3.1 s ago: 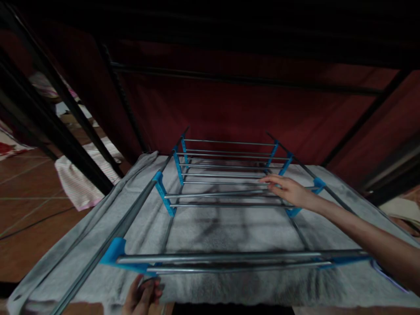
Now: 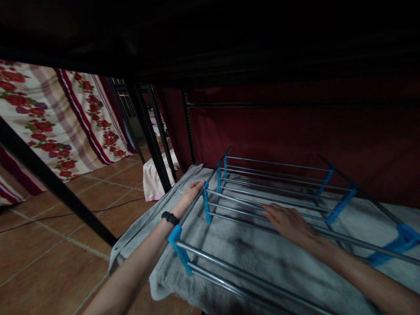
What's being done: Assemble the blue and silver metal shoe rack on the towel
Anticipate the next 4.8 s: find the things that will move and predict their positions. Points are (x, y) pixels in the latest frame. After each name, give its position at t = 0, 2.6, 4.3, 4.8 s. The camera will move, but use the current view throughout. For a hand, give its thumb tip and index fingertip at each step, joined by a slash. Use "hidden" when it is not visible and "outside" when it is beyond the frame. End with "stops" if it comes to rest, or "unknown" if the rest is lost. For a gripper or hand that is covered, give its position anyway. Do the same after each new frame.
blue and silver metal shoe rack: (272, 223) (252, 198) (253, 205) (254, 206)
silver metal rod: (289, 222) hidden (266, 208) (267, 208)
right hand: (265, 213)/(260, 210) (397, 219)/(382, 226) (387, 221)/(366, 215) unknown

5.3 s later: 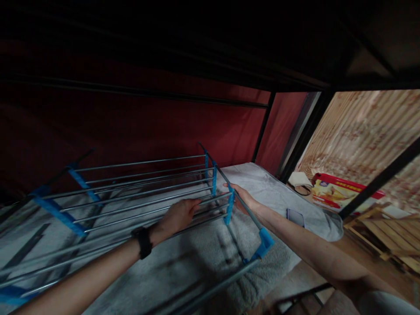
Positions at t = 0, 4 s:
blue and silver metal shoe rack: (156, 217) (160, 231)
silver metal rod: (151, 227) (168, 231)
left hand: (200, 205)/(204, 207) outside/(7, 257)
right hand: (228, 184)/(224, 187) (227, 203)/(221, 199)

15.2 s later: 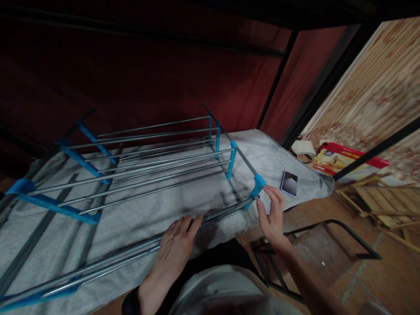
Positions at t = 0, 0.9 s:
left hand: (186, 230)/(201, 218) (226, 214)/(240, 202)
right hand: (259, 203)/(264, 189) (253, 195)/(248, 190)

